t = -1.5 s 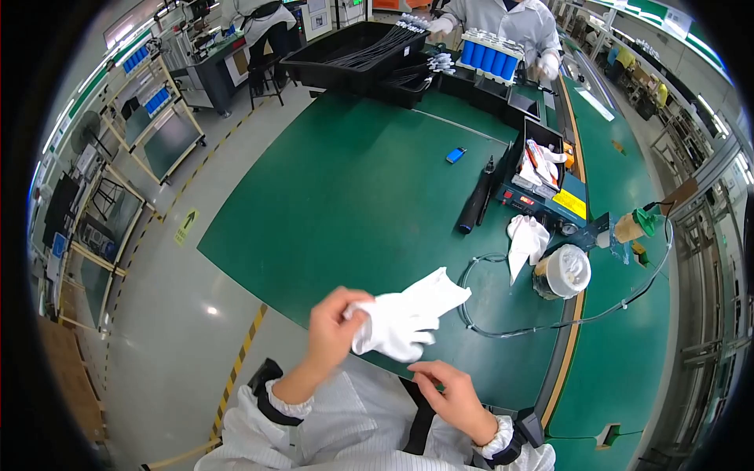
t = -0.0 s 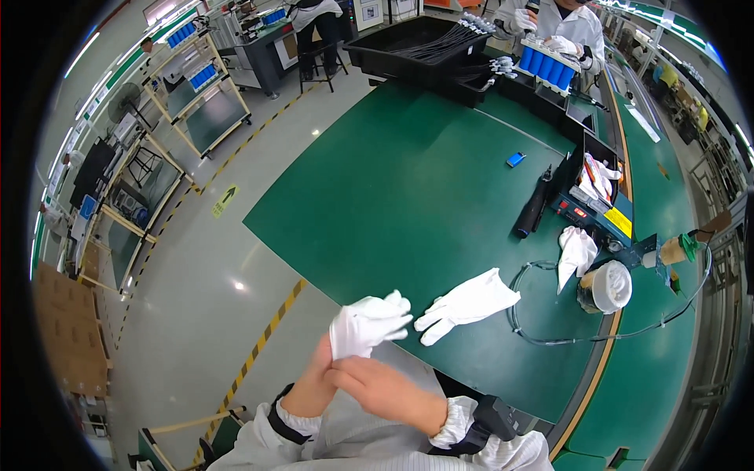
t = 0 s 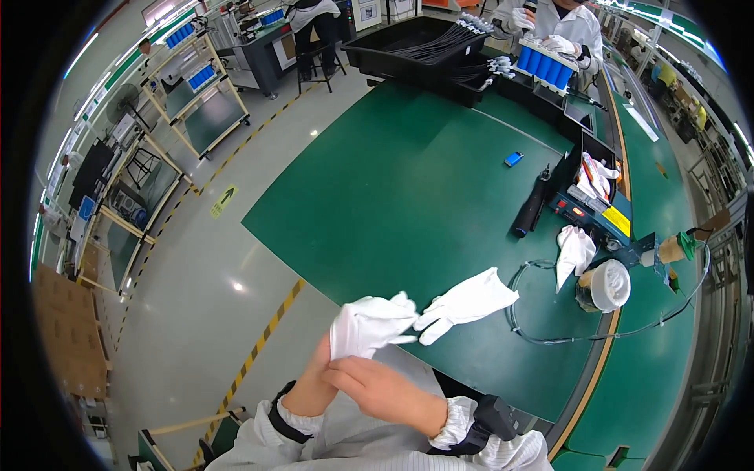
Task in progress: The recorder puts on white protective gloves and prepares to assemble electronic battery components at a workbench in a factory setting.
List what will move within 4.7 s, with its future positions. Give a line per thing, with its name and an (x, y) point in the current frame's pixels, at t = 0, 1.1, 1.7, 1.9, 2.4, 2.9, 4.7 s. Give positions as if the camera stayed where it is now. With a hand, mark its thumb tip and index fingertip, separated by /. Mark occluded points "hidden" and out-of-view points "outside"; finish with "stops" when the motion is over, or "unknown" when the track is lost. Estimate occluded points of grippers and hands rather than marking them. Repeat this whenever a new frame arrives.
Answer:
white protective glove: (469, 301) (461, 300) (429, 336) (420, 328) (454, 320) (455, 318) hidden
left hand: (359, 327)/(369, 330) (392, 272)/(422, 289) (411, 354)/(410, 359) (416, 354)/(414, 355) (428, 368)/(421, 354) (446, 345)/(449, 333) (490, 368)/(488, 351)
right hand: (344, 391)/(324, 375) (501, 288)/(513, 279) (429, 384)/(426, 371) (441, 363)/(453, 329) (447, 373)/(447, 345) (452, 360)/(463, 340) (533, 285)/(518, 309)

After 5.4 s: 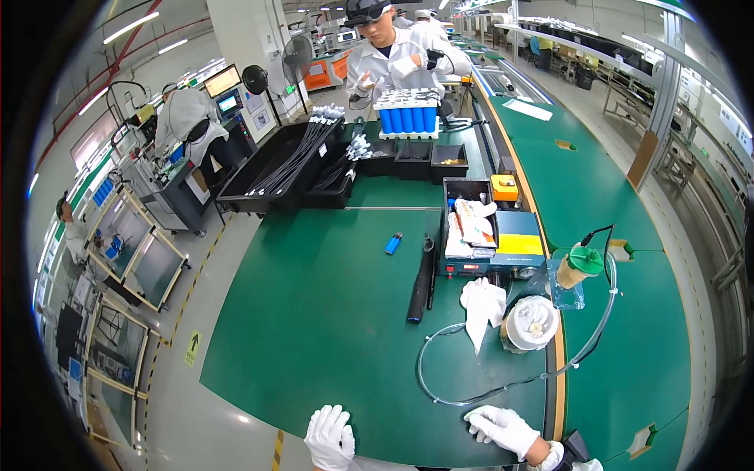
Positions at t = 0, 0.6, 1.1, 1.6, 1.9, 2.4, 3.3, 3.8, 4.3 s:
right hand: (474, 417)/(466, 420) (463, 438)/(458, 436) (462, 433)/(459, 436) stops

